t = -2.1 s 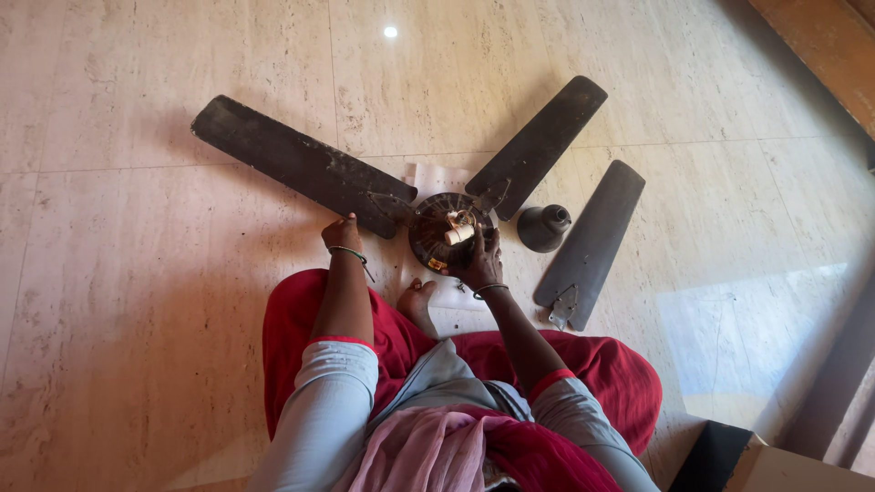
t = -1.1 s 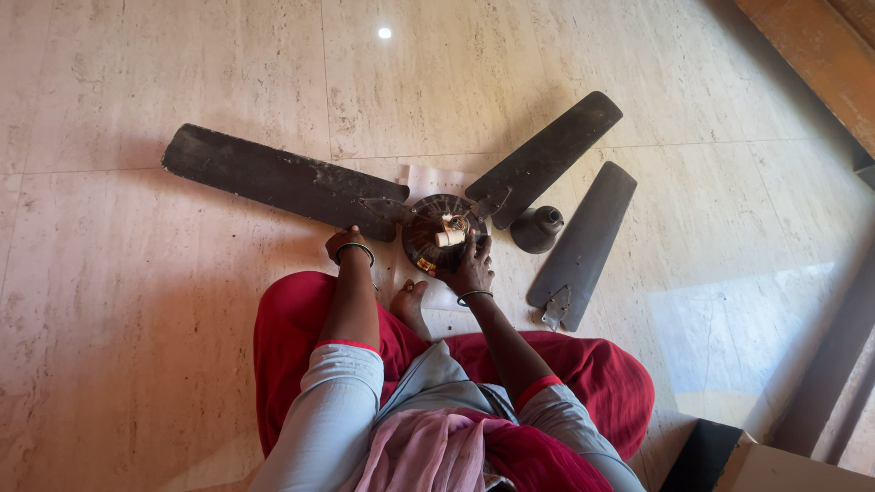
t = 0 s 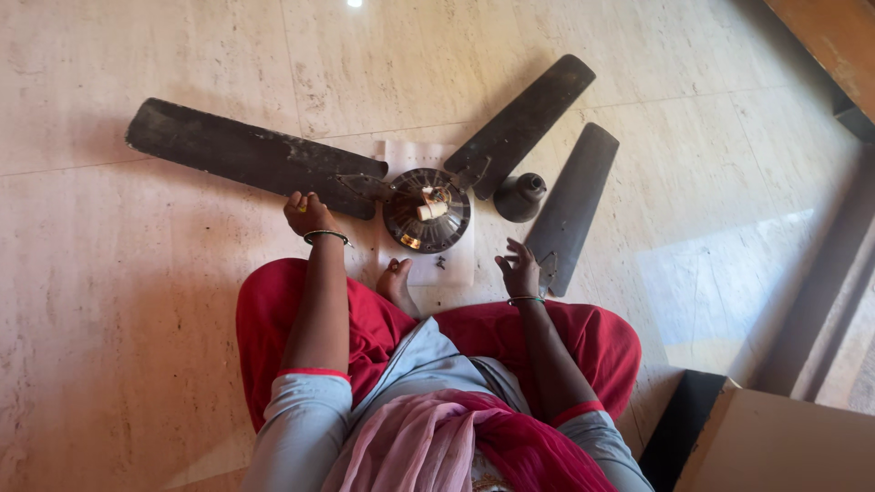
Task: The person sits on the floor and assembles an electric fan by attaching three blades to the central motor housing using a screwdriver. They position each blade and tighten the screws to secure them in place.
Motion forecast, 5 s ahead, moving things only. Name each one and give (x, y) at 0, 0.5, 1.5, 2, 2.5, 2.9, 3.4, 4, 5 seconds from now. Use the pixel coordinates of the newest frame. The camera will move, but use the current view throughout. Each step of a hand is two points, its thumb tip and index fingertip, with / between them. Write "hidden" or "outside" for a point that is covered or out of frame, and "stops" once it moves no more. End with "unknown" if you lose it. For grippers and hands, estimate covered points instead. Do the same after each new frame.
yellow-handled screwdriver: (301, 208) (466, 274) (555, 260) (554, 260) (549, 263) (542, 264) stops
left hand: (314, 191)/(303, 191) (478, 270)/(478, 264) (445, 282)/(450, 276) (453, 268)/(458, 264) (383, 194)/(381, 182) (388, 201)/(393, 188) (382, 202)/(392, 187) (389, 201)/(391, 182) (392, 202)/(392, 180)
right hand: (492, 254)/(507, 235) (471, 287)/(475, 269) (546, 266)/(551, 263) (544, 265)/(549, 263) (539, 268)/(547, 266) (535, 271)/(543, 268) (535, 271)/(543, 268) (535, 270)/(542, 264) (532, 269)/(538, 263)

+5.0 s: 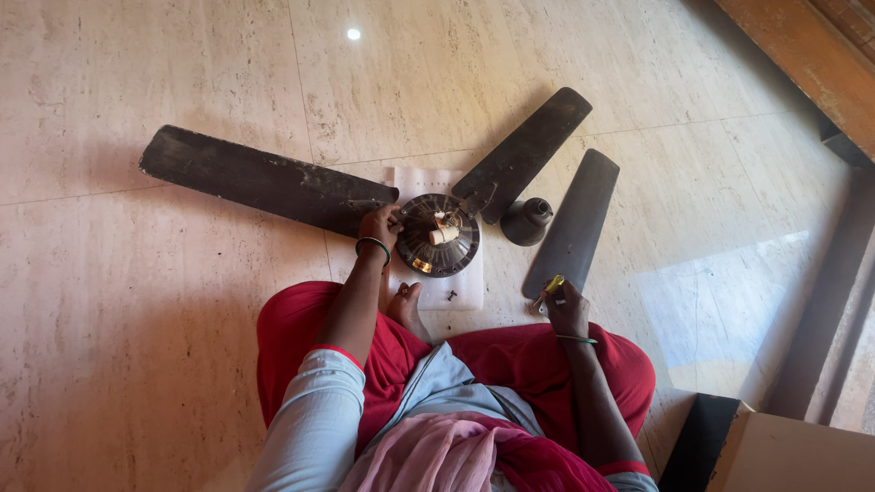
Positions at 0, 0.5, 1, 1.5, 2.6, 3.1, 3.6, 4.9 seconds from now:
yellow-handled screwdriver: (551, 287) (551, 287) (552, 288) (551, 286) (548, 287) (559, 281) (558, 282) (415, 211)
left hand: (399, 228)/(398, 207) (393, 228)/(398, 211) (395, 226)/(398, 218) (393, 228)/(396, 222) (392, 227)/(396, 216) (389, 225)/(396, 215) (392, 224)/(397, 219) (398, 268)/(385, 243)
right hand: (544, 292)/(549, 284) (545, 292)/(550, 284) (544, 292)/(551, 285) (543, 293)/(550, 286) (541, 293)/(551, 285) (550, 285)/(580, 261) (548, 287)/(573, 259) (424, 202)/(421, 189)

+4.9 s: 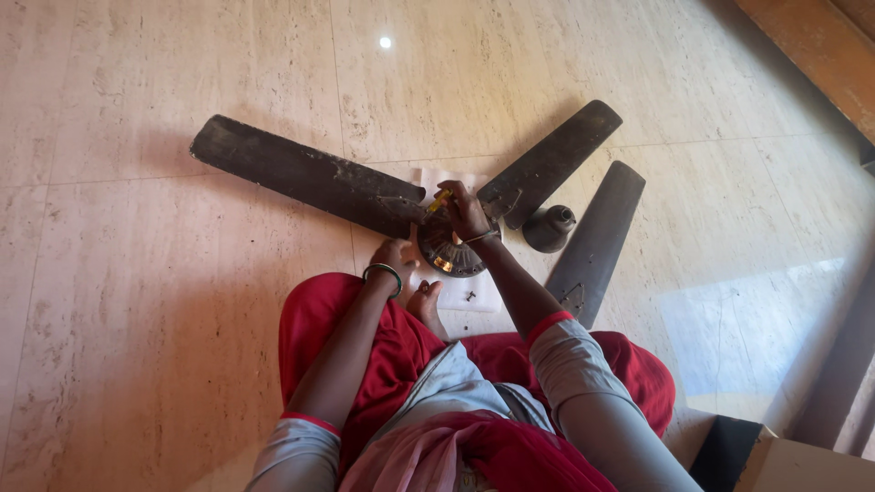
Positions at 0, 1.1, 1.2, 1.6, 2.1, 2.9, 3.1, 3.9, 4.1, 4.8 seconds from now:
left hand: (416, 263)/(405, 238) (435, 281)/(420, 232) (435, 281)/(420, 232) (437, 280)/(419, 229) (442, 278)/(418, 222) (439, 274)/(418, 218) stops
right hand: (444, 198)/(442, 185) (432, 211)/(435, 194) (433, 212)/(434, 195) (438, 209)/(442, 192) (442, 206)/(444, 191) (439, 206)/(444, 189) (437, 205)/(436, 186) (430, 202)/(421, 192) (424, 202)/(421, 195) (423, 201)/(422, 194)

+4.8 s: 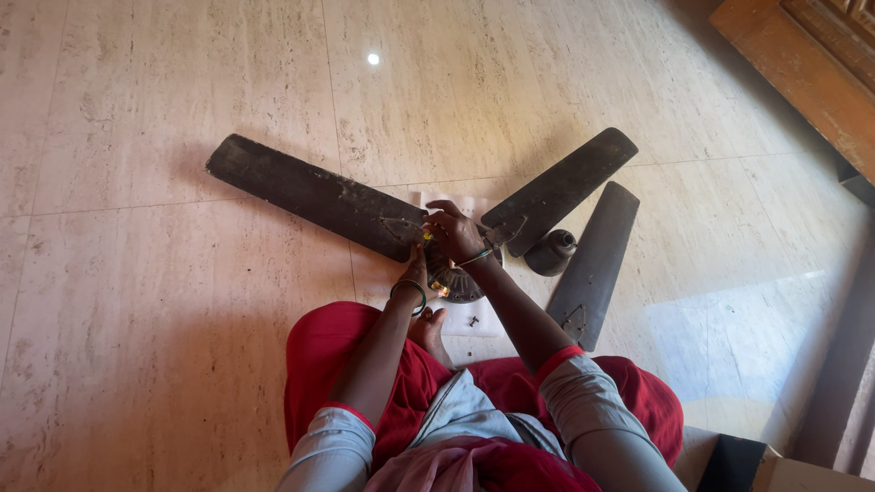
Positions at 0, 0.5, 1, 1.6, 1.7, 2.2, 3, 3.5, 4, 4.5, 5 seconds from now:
left hand: (443, 296)/(415, 242) (435, 274)/(405, 238) (424, 235)/(421, 225) (427, 236)/(425, 212) (426, 238)/(414, 204) (430, 237)/(413, 198) (432, 237)/(417, 198) (431, 238)/(421, 201) (429, 231)/(417, 203) (423, 228)/(419, 224) (424, 233)/(420, 224)

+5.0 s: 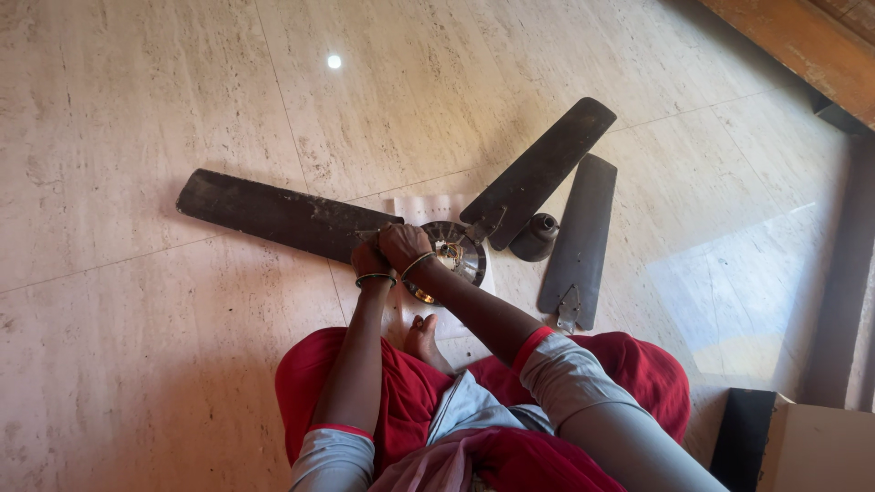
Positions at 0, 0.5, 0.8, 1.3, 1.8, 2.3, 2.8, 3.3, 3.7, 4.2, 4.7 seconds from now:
dark fan motor with two attached blades: (443, 262) (442, 263) (439, 260) (429, 262) (436, 261) (435, 253) (432, 249) (425, 246) stops
dark grey fan blade: (580, 242) (580, 242) (580, 242) (580, 242) (580, 233) (580, 231) (573, 234) (582, 229) (614, 249) (574, 280) (563, 280)
yellow-handled screwdriver: hidden hidden (463, 220) (601, 313) (593, 302) (585, 292) (577, 282) (571, 282) (541, 285) (521, 297) (513, 297)
left hand: (394, 242)/(388, 234) (396, 244)/(391, 241) (427, 271)/(405, 242) (450, 299)/(394, 259) (450, 306)/(402, 265) (456, 294)/(410, 258) (447, 302)/(416, 266) (444, 310)/(428, 277) (433, 321)/(421, 292) (434, 313)/(437, 293) (451, 310)/(452, 307)
right hand: (387, 237)/(393, 235) (397, 245)/(399, 238) (488, 226)/(484, 220) (621, 265)/(617, 277) (545, 300)/(591, 280) (546, 303)/(591, 284) (564, 274)/(573, 287) (561, 267)/(562, 275) (529, 269)/(534, 275) (514, 270)/(509, 279) (496, 278)/(501, 285)

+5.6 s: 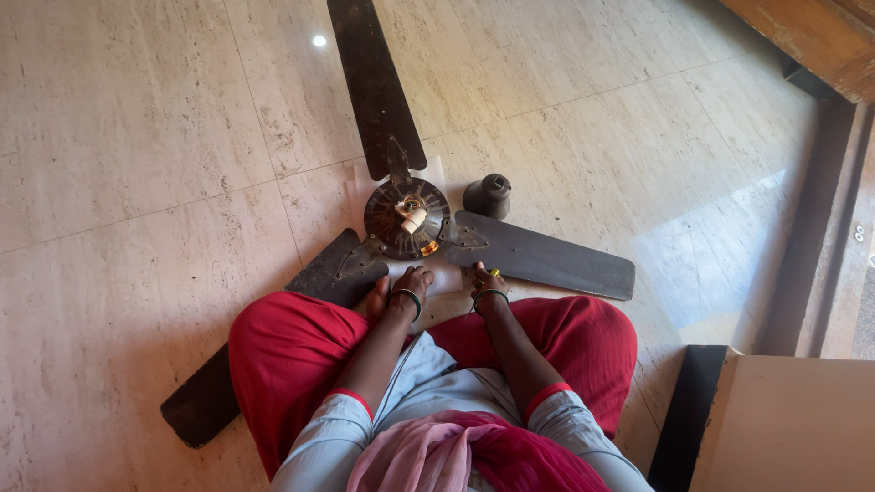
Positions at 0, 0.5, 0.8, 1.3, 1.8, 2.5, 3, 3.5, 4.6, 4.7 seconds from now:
dark grey fan blade: (540, 256) (540, 260) (539, 262) (535, 287) (535, 287) (546, 256) (544, 247) (547, 252) (544, 262) (544, 262)
yellow-handled screwdriver: (494, 273) (495, 276) (508, 275) (437, 191) (457, 292) (462, 221) (453, 221) stops
small dark screws: hidden (411, 271) (402, 262) (374, 324) (432, 326) hidden hidden hidden hidden hidden
left hand: (418, 292)/(428, 282) (414, 259)/(416, 252) (412, 247)/(414, 237) (400, 285)/(403, 277) (438, 298)/(443, 299) (464, 247)/(465, 254) (461, 247)/(465, 253) (460, 249)/(465, 253) (371, 241)/(375, 229) (372, 241)/(375, 230)
right hand: (478, 259)/(483, 268) (480, 254)/(484, 269) (493, 258)/(497, 265) (425, 202)/(431, 207) (441, 306)/(439, 296) (456, 224)/(460, 216) (452, 222)/(456, 220) (453, 224)/(459, 221) (446, 228)/(454, 224) (447, 229)/(454, 224)

